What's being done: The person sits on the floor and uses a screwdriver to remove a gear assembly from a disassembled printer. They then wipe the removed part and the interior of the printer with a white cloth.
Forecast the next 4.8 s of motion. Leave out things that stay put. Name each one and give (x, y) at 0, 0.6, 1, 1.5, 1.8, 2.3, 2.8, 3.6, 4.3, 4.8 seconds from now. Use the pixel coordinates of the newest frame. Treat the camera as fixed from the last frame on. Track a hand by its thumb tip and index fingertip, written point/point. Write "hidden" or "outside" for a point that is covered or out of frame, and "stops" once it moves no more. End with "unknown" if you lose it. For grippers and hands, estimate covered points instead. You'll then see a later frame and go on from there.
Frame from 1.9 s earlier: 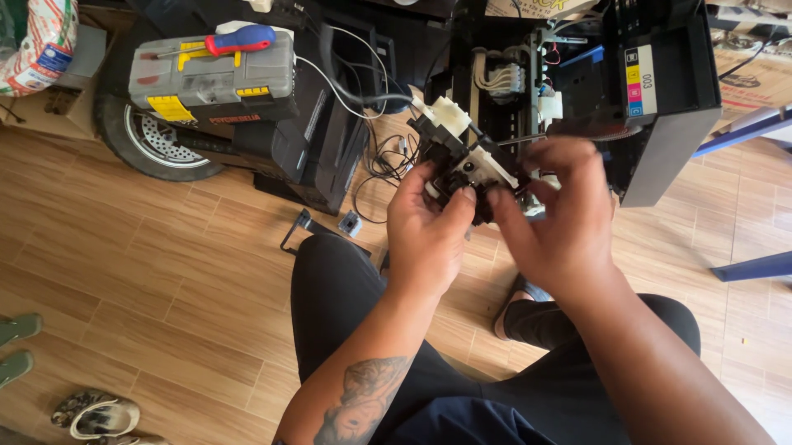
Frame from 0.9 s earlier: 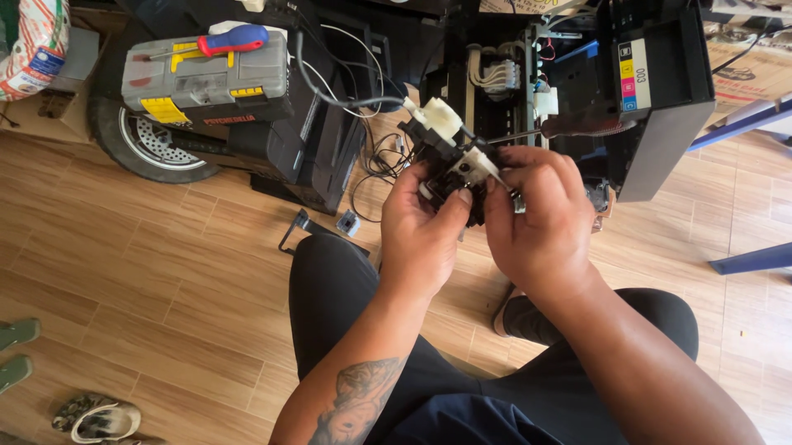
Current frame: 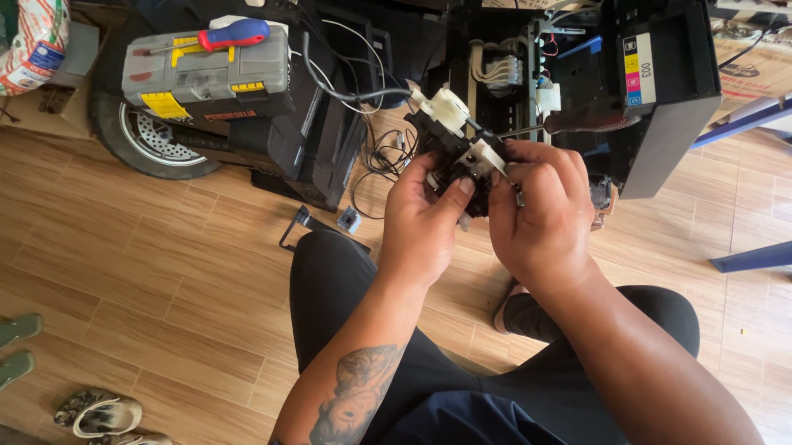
left hand: (466, 181)/(463, 156) (469, 177)/(463, 154) (465, 178)/(457, 158) (462, 175)/(457, 156) (461, 173)/(453, 153) (443, 184)/(455, 165) (456, 176)/(457, 172) (457, 175)/(457, 173) (460, 170)/(458, 163) (447, 182)/(460, 156)
right hand: (503, 175)/(512, 175) (503, 173)/(512, 175) (500, 176)/(506, 175) (485, 180)/(502, 164) (473, 192)/(504, 153) (482, 192)/(507, 149) (479, 193)/(507, 155) (479, 207)/(502, 151) (478, 198)/(509, 142) (510, 182)/(517, 147)

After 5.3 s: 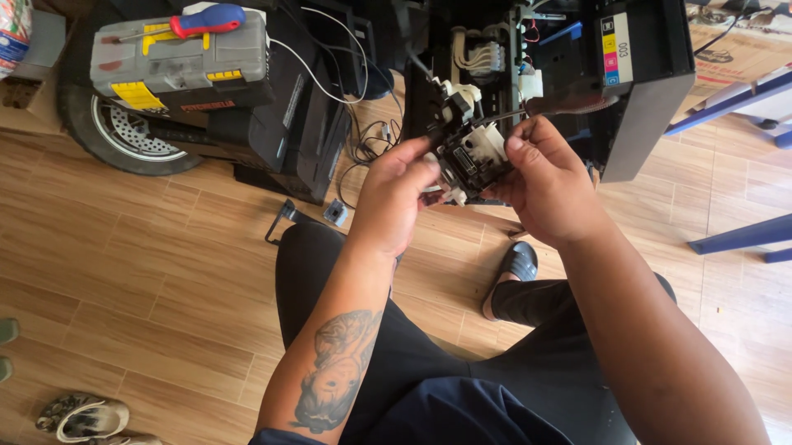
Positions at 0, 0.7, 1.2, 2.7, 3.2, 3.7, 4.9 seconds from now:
black and white printer gear assembly: (468, 146) (451, 141) (408, 147) (387, 186) (389, 200) (270, 127) (194, 97)
left hand: (432, 164)/(449, 141) (368, 151)/(413, 131) (352, 158)/(398, 120) (335, 192)/(378, 152) (339, 208)/(372, 171) (218, 136)/(248, 91) (147, 111)/(177, 75)
right hand: (514, 141)/(508, 142) (500, 143)/(468, 114) (453, 162)/(434, 120) (493, 261)/(498, 248) (470, 234)/(474, 227) (363, 99)/(367, 96) (255, 58)/(260, 56)

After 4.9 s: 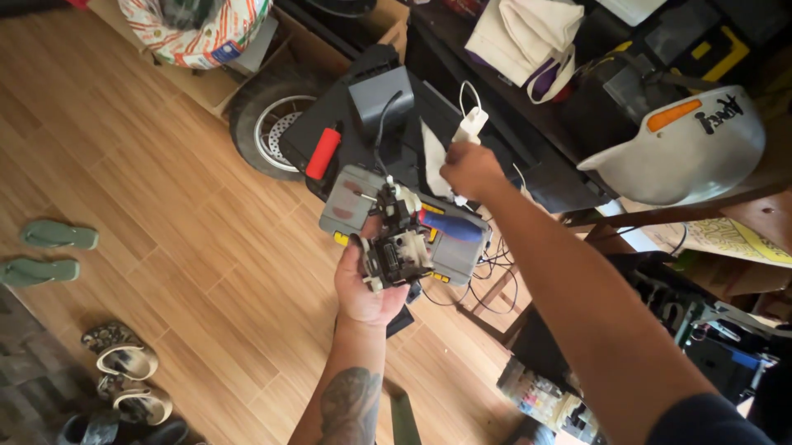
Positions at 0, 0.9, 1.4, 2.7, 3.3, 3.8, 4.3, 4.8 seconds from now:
black and white printer gear assembly: (396, 242) (393, 248) (431, 333) (542, 396) (556, 404) (567, 403) (569, 408) (572, 426)
white cloth: (434, 158) (499, 137) (479, 395) (568, 355) (592, 388) (603, 392) (633, 404) (569, 367)
left hand: (350, 237)/(391, 207) (343, 241)/(391, 204) (381, 324)/(436, 305) (511, 374)/(555, 362) (527, 380)/(571, 378) (540, 380)/(583, 373) (542, 385)/(587, 377) (552, 399)/(597, 389)
right hand: (445, 170)/(449, 165) (537, 138)/(558, 116) (509, 407)/(528, 389) (561, 376)/(561, 366) (568, 398)/(566, 398) (581, 400)/(581, 391) (610, 397)/(619, 387) (567, 379)/(573, 371)

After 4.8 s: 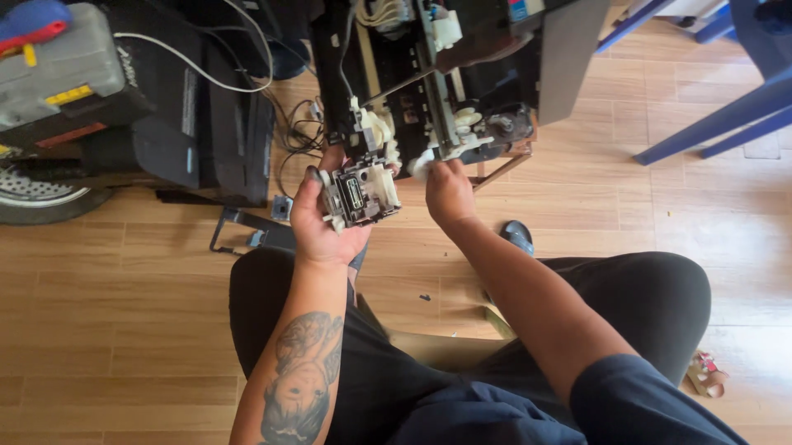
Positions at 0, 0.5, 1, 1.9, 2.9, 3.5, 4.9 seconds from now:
black and white printer gear assembly: (359, 180) (337, 185) (334, 188) (334, 186) (349, 180) (328, 185) (327, 186)
white cloth: (423, 162) (428, 177) (415, 150) (419, 168) (384, 187) (375, 188) (432, 180)
left hand: (307, 172)/(351, 131) (283, 180)/(330, 141) (279, 181)/(329, 141) (284, 181)/(330, 144) (298, 178)/(342, 139) (273, 186)/(320, 141) (273, 184)/(316, 143)
right hand: (430, 173)/(429, 163) (438, 194)/(436, 179) (417, 179)/(421, 143) (420, 186)/(415, 167) (400, 210)/(390, 195) (387, 209)/(374, 192) (443, 194)/(444, 183)

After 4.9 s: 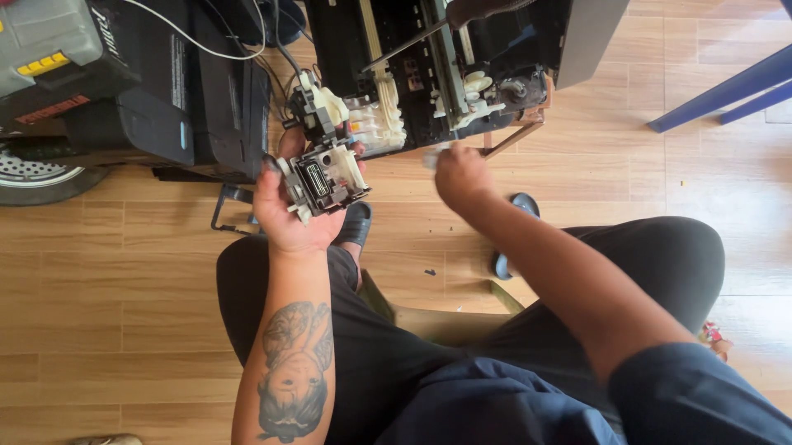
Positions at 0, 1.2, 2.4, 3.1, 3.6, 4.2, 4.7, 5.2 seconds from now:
black and white printer gear assembly: (322, 163) (342, 158) (350, 154) (371, 162) (371, 170) (372, 171) (408, 185) (402, 183)
white cloth: (434, 157) (428, 136) (478, 119) (485, 135) (516, 106) (511, 112) (492, 101) (488, 113)
left hand: (263, 162)/(309, 117) (286, 154)/(328, 113) (293, 152)/(333, 118) (323, 157)/(360, 126) (321, 164)/(365, 126) (323, 167)/(364, 129) (371, 173)/(410, 142) (363, 175)/(402, 142)
right hand: (446, 172)/(447, 161) (442, 160)/(439, 140) (469, 135)/(466, 124) (492, 149)/(494, 140) (519, 121)/(516, 109) (526, 128)/(520, 115) (474, 133)/(473, 127) (493, 137)/(485, 124)

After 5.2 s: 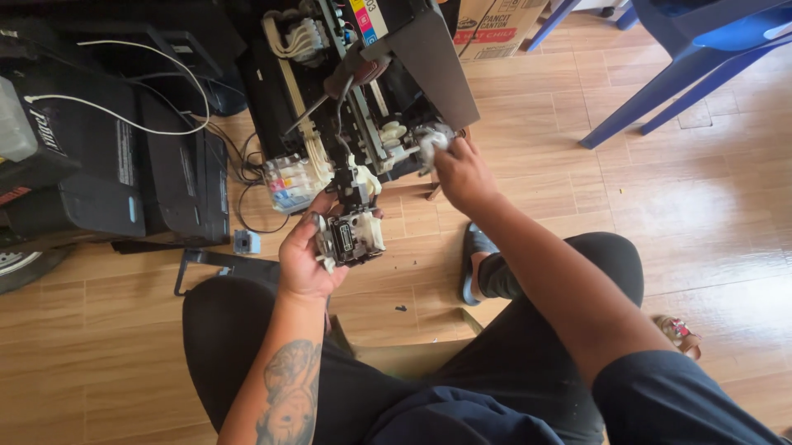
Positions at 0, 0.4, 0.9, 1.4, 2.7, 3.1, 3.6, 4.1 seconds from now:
white cloth: (432, 145) (428, 137) (429, 143) (446, 131) (442, 132) (445, 129) (446, 128) (451, 139)
right hand: (439, 166)/(430, 154) (438, 161)/(426, 145) (443, 166)/(431, 160) (445, 142)/(447, 124) (445, 151)/(447, 138) (454, 147)/(451, 133) (449, 138)/(449, 126) (457, 157)/(452, 145)

